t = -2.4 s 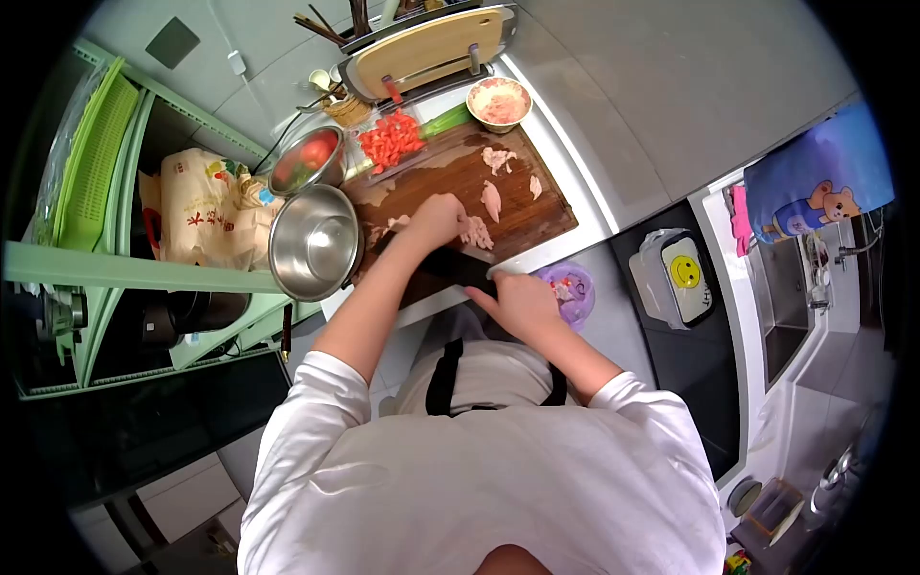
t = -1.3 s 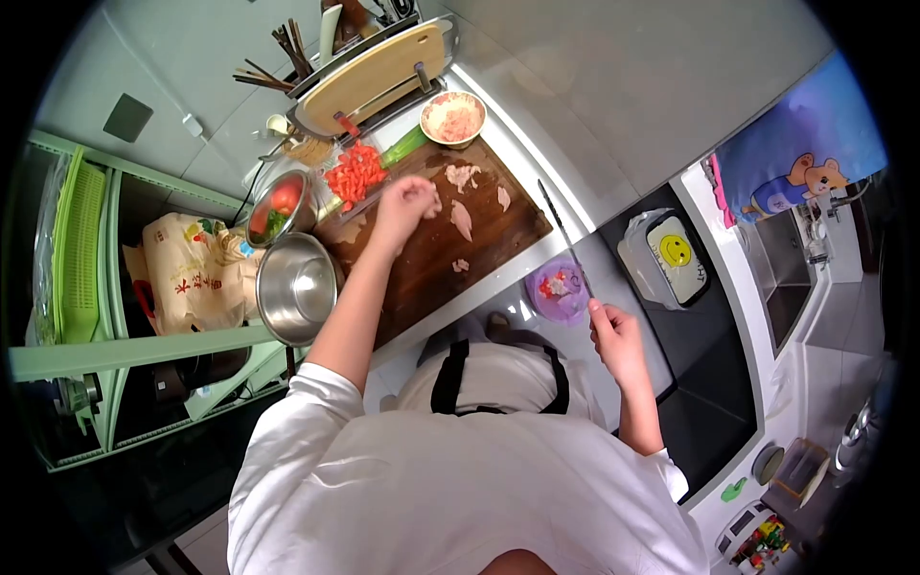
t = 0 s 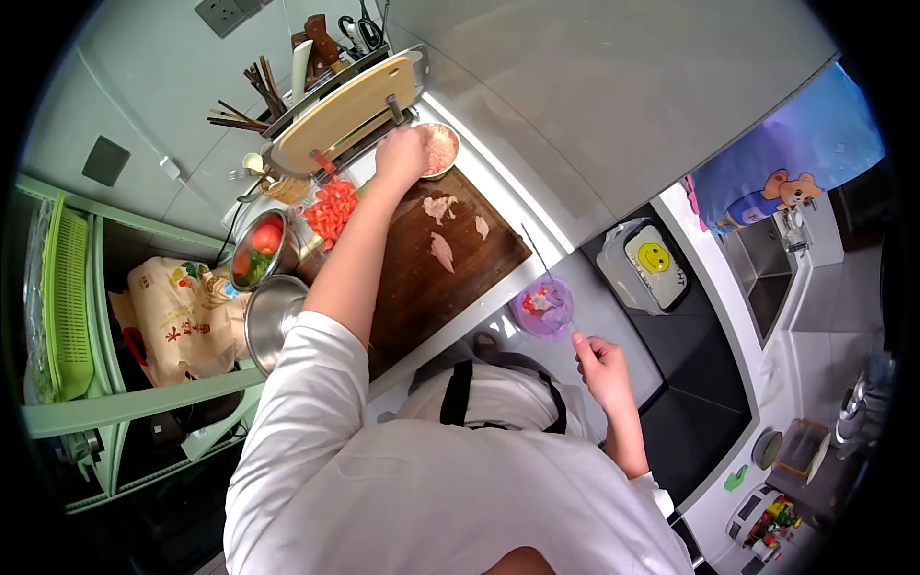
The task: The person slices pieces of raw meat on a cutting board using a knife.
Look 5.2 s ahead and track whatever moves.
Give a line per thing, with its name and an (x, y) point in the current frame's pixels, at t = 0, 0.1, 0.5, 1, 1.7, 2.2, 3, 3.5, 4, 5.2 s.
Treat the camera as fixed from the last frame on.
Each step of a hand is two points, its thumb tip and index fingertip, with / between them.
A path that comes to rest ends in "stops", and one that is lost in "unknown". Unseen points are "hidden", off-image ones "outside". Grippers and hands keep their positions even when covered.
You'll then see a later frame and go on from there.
black kitchen knife: (546, 273) (546, 274) (537, 272) (521, 289) (454, 286) (457, 275) (405, 284) (394, 280) (392, 261) (423, 287)
small piece of raw meat: (443, 252) (443, 252) (446, 246) (440, 276) (418, 283) (418, 283) (401, 290) (399, 289) (396, 297) (418, 291)
left hand: (425, 144)/(423, 144) (425, 166)/(421, 170) (448, 251)/(437, 241) (441, 283)/(443, 276) (418, 280)/(418, 275) (411, 286)/(405, 270) (392, 292)/(381, 285) (398, 291)/(392, 289) (398, 300)/(393, 298) (417, 301)/(417, 291)
right hand: (576, 336)/(580, 366) (577, 338)/(580, 366) (566, 328)/(569, 356) (548, 328)/(553, 358) (492, 318)/(504, 348) (492, 308)/(501, 338) (428, 316)/(436, 345) (401, 321)/(408, 343) (404, 296)/(404, 325) (460, 309)/(482, 330)

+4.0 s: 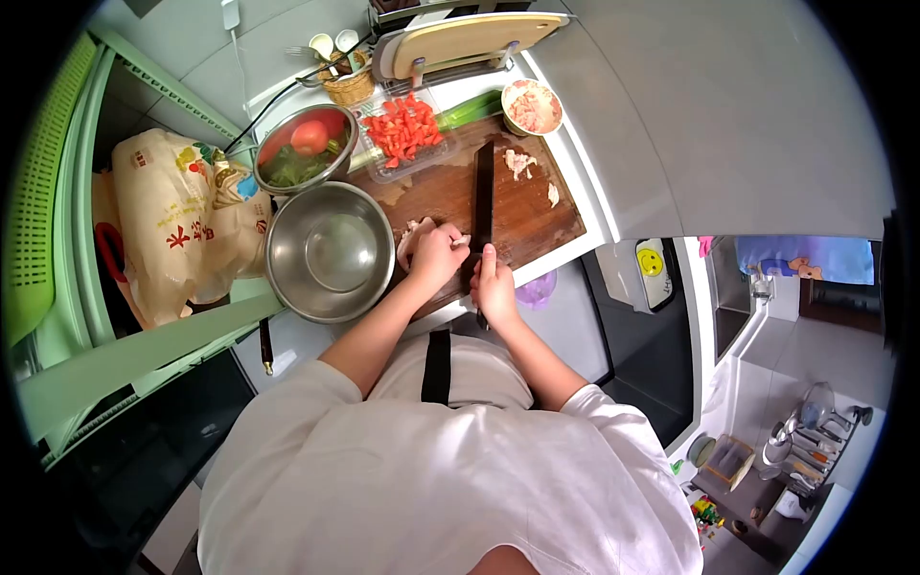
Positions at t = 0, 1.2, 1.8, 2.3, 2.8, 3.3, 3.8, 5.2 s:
black kitchen knife: (484, 204) (508, 239) (497, 238) (505, 241) (504, 220) (509, 213) (516, 202) (557, 177)
small piece of raw meat: (461, 240) (491, 240) (484, 240) (489, 240) (489, 235) (489, 232) (482, 236) (490, 240)
left hand: (465, 244)/(457, 240) (490, 250)/(495, 240) (487, 250)/(487, 246) (487, 249)/(493, 239) (488, 247)/(493, 237) (483, 252)/(490, 239) (481, 254)/(491, 244) (494, 234)/(494, 225)
right hand: (491, 243)/(477, 272) (545, 270)/(547, 293) (528, 271)/(534, 292) (534, 277)/(537, 301) (528, 258)/(529, 289) (533, 250)/(534, 285) (537, 241)/(537, 276) (583, 216)/(579, 247)

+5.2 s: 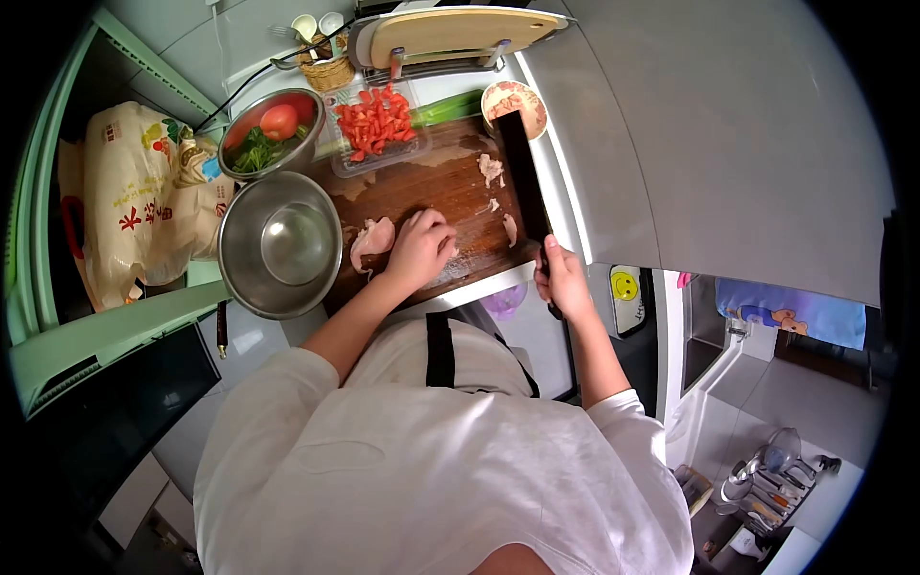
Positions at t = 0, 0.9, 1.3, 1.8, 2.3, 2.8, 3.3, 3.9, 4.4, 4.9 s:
black kitchen knife: (528, 190) (566, 223) (480, 249) (499, 244) (492, 245) (464, 252) (456, 242) (459, 226) (456, 240) (457, 239)
left hand: (454, 243)/(455, 233) (470, 193)/(476, 185) (437, 250)/(440, 239) (447, 250)/(441, 243) (439, 241)/(433, 233) (447, 260)/(452, 248) stops
right hand: (551, 235)/(542, 268) (579, 272)/(557, 302) (506, 297)/(503, 330) (516, 290)/(512, 322) (512, 291)/(507, 323) (493, 294)/(494, 324) (486, 286)/(490, 312) (479, 272)/(478, 303) (481, 284)/(483, 319) (480, 284)/(477, 315)

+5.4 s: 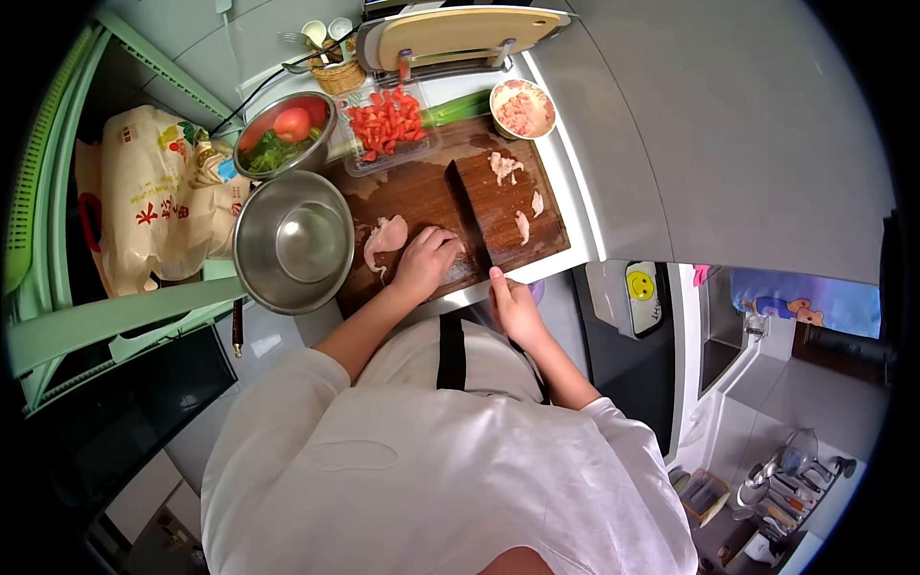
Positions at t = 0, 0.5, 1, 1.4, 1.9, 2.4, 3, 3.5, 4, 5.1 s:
black kitchen knife: (473, 226) (463, 228) (459, 212) (466, 222) (454, 214) (473, 214) (450, 220) (467, 214) (451, 226) (452, 228)
right hand: (494, 268)/(491, 308) (484, 271)/(486, 312) (480, 257)/(480, 289) (489, 270)/(487, 308) (476, 258)/(476, 293) (493, 256)/(491, 297) (474, 263)/(479, 291) (488, 257)/(486, 296) (476, 269)/(485, 303) (478, 269)/(484, 301)

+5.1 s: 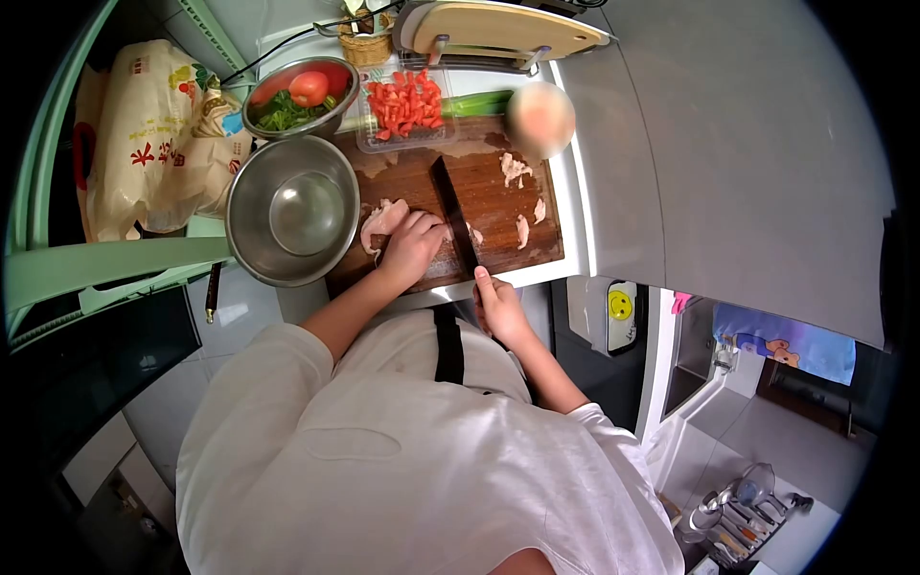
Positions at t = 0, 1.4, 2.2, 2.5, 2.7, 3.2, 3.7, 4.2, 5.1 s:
black kitchen knife: (459, 221) (454, 220) (477, 212) (451, 220) (448, 223) (450, 220) (446, 221) (448, 228) (474, 254)
left hand: (441, 239)/(446, 231) (438, 237)/(442, 230) (438, 237)/(441, 231) (437, 235)/(438, 228) (437, 234)/(437, 227) (436, 234)/(437, 229) (431, 232)/(431, 228) (432, 231)/(431, 227) (473, 266)/(466, 244)
right hand: (479, 267)/(479, 299) (475, 266)/(474, 303) (489, 260)/(484, 296) (475, 268)/(475, 302) (471, 269)/(475, 301) (470, 268)/(471, 290) (468, 269)/(470, 301) (469, 271)/(471, 297) (483, 294)/(499, 299)

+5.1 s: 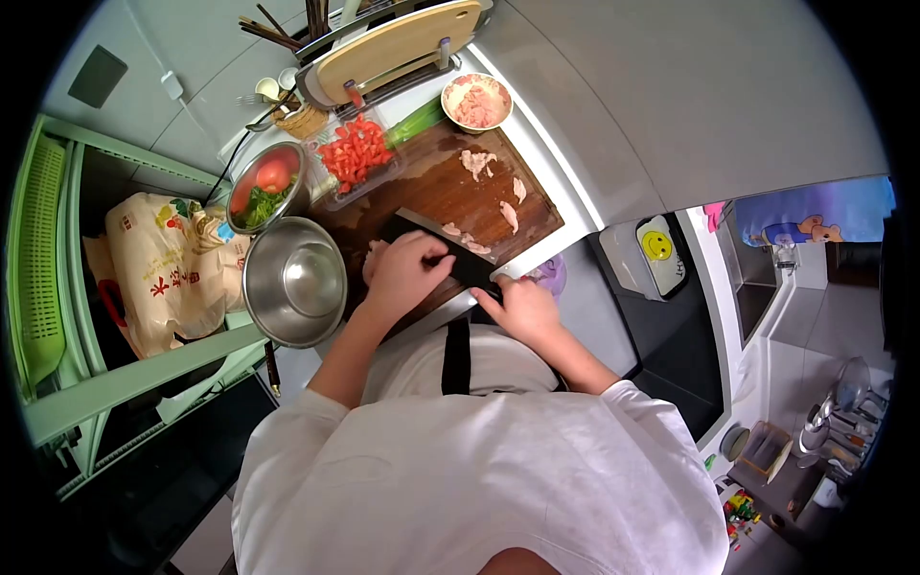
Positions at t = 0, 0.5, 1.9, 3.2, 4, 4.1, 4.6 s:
black kitchen knife: (457, 259) (454, 267) (533, 244) (517, 189) (529, 208) (521, 219) (522, 241)
large piece of raw meat: (374, 259) (374, 259) (374, 259) (381, 253) (395, 215) (404, 214) (461, 226)
left hand: (453, 271)/(441, 253) (458, 222)/(453, 218) (472, 254)/(472, 245) (386, 261)/(355, 247) (391, 208)/(393, 207) (398, 205)/(399, 201) (456, 235)/(459, 218)
right hand: (476, 293)/(501, 290) (468, 295)/(499, 295) (565, 292)/(563, 324) (557, 223)/(564, 257) (560, 244)/(563, 277) (551, 256)/(550, 290) (543, 287)/(535, 319)

